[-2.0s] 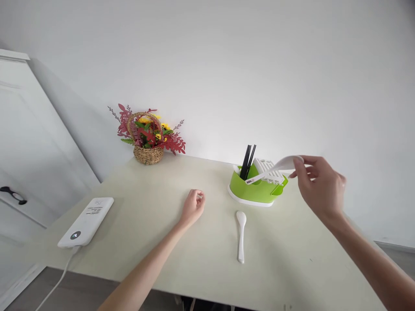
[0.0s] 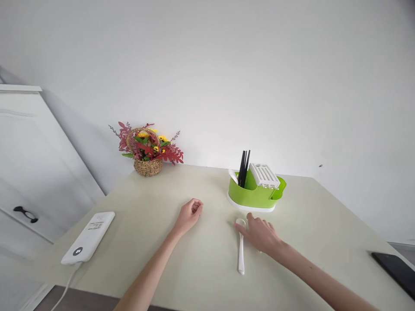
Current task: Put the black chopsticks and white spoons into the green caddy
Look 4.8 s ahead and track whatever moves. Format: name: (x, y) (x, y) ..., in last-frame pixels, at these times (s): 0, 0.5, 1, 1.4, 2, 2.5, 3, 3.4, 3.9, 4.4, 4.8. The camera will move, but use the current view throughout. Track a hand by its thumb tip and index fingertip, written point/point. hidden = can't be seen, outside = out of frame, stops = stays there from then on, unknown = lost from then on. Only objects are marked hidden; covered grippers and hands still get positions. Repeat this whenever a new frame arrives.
green utensil caddy: (256, 191) (256, 191) (256, 191) (256, 191) (256, 191) (280, 190) (303, 188) (307, 188) stops
white spoon: (241, 245) (247, 242) (255, 176) (241, 185) (242, 186) hidden hidden hidden hidden hidden hidden
left hand: (203, 206)/(203, 207) (202, 211)/(202, 212) (204, 214)/(205, 215) (204, 217)/(207, 217) (205, 216)/(207, 217) (206, 213)/(207, 214) (206, 211)/(206, 213) (206, 213)/(206, 214) (203, 215)/(204, 211) (206, 220)/(206, 207) (206, 220)/(207, 207)
right hand: (238, 223)/(248, 223) (240, 223)/(243, 231) (255, 171)/(253, 172) (243, 187)/(246, 191) (257, 191)/(257, 170) (286, 189)/(288, 169) (318, 188)/(316, 168) (302, 218)/(311, 198) (290, 229)/(295, 218) unknown

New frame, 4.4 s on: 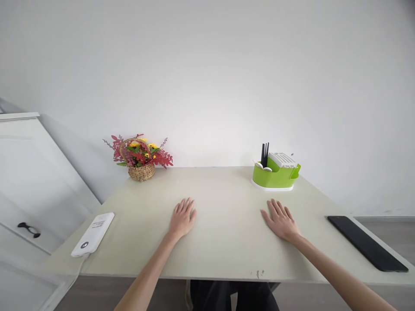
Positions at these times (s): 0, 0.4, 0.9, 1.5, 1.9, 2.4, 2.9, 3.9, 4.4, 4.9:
green utensil caddy: (276, 175) (276, 175) (276, 175) (276, 175) (276, 175) (276, 175) (276, 175) (270, 174) (247, 174) (234, 182)

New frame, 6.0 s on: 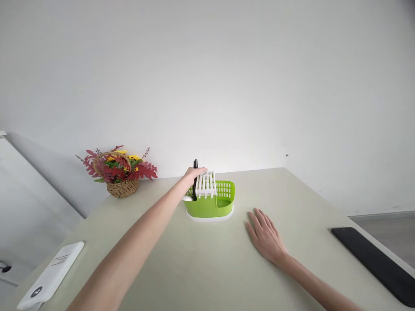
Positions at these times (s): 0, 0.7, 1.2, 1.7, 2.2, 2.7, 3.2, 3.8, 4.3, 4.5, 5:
bunch of black chopsticks: (195, 180) (178, 170) (157, 200) (131, 238) (137, 238) (129, 241) (127, 253) stops
left hand: (207, 171)/(202, 172) (167, 151)/(172, 153) unknown

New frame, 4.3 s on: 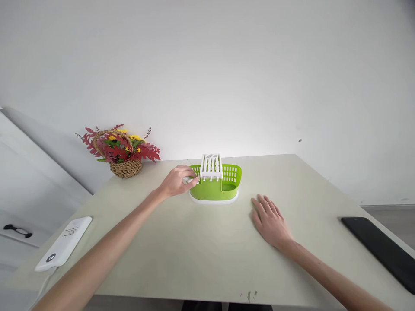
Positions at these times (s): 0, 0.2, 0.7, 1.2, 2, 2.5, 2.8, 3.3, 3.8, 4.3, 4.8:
bunch of white spoons: (191, 179) (190, 177) (193, 173) (194, 170) (180, 146) (152, 197) (158, 209) (160, 216) (159, 221) stops
left hand: (198, 179)/(197, 182) (198, 174)/(196, 181) (201, 163)/(192, 176) (203, 151)/(192, 164) (180, 116)/(174, 132) (170, 171)/(156, 181) (176, 184)/(161, 193) (177, 190)/(163, 198) (180, 196)/(168, 206) (174, 195)/(169, 201) (184, 156)/(185, 156)

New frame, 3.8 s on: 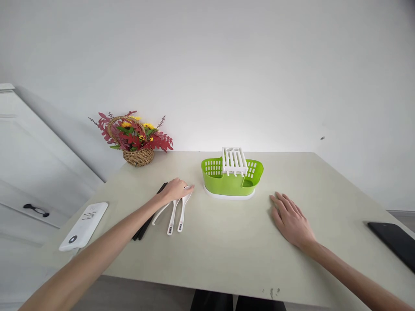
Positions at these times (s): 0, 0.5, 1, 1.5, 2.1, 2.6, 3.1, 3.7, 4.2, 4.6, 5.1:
green utensil caddy: (231, 176) (231, 176) (231, 176) (229, 171) (195, 160) (183, 160) (176, 165) stops
left hand: (194, 186)/(182, 196) (188, 185)/(183, 191) (206, 144)/(205, 145) (245, 158)/(240, 144) (203, 144)/(200, 135) (188, 142)/(187, 137) (199, 160)/(199, 148) (177, 215)/(177, 204) (150, 224)/(143, 211) (143, 225)/(143, 217) (144, 227)/(145, 221)

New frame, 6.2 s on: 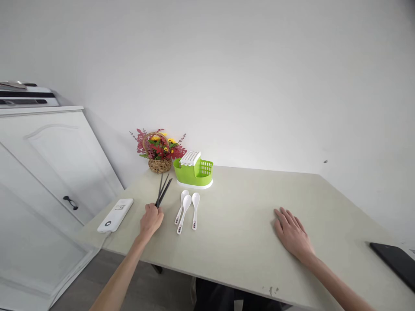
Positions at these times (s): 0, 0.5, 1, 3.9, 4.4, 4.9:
bunch of black chopsticks: (161, 194) (150, 194) (148, 196) hidden hidden (162, 189)
left hand: (158, 208)/(157, 210) (159, 202)/(157, 208) (160, 200)/(155, 214) unknown

